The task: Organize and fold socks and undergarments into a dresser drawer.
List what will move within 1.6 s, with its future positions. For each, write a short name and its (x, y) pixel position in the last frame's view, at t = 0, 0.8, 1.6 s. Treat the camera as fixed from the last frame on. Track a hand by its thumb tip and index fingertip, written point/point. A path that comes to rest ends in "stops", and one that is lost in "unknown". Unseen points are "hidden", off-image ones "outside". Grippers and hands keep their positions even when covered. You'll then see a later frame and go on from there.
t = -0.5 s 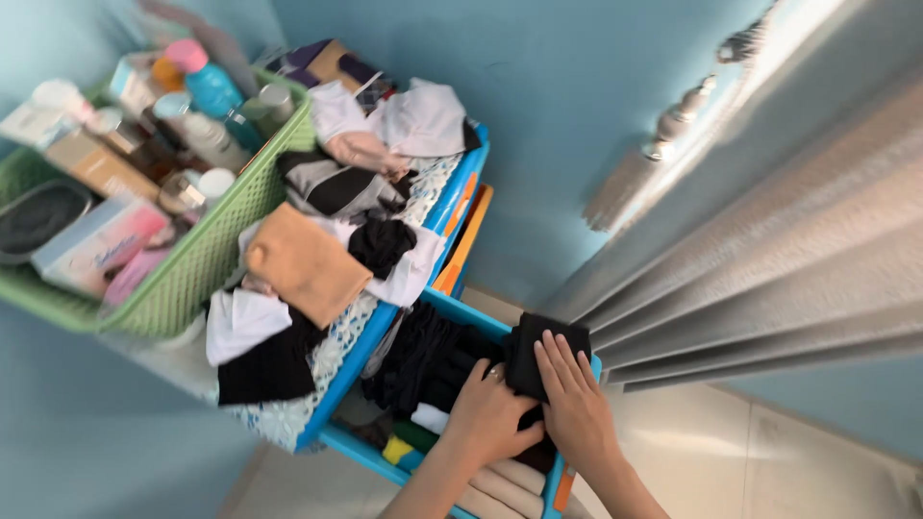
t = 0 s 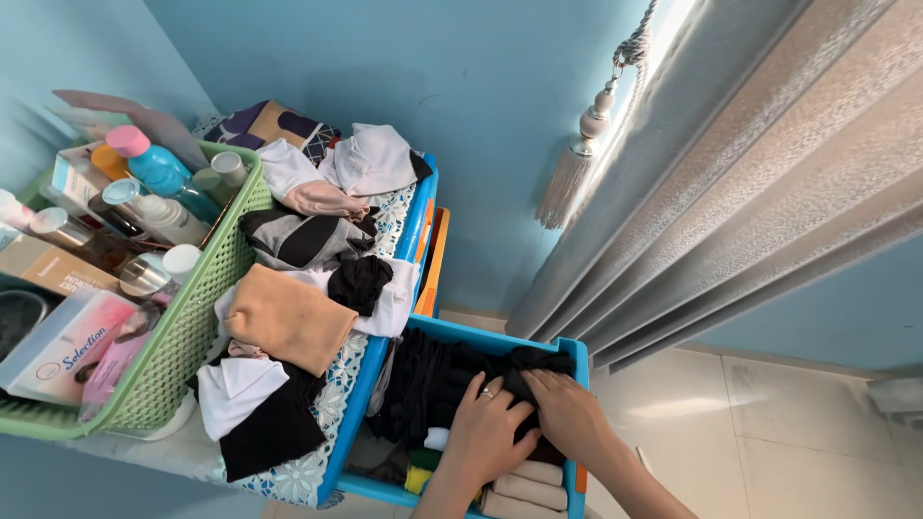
folded black garment: (537, 371) (535, 380) (516, 373)
left hand: (537, 436)/(529, 413) (531, 430)/(530, 405) (559, 445)/(535, 375)
right hand: (543, 401)/(527, 370) (540, 383)/(524, 377) (585, 324)/(562, 324)

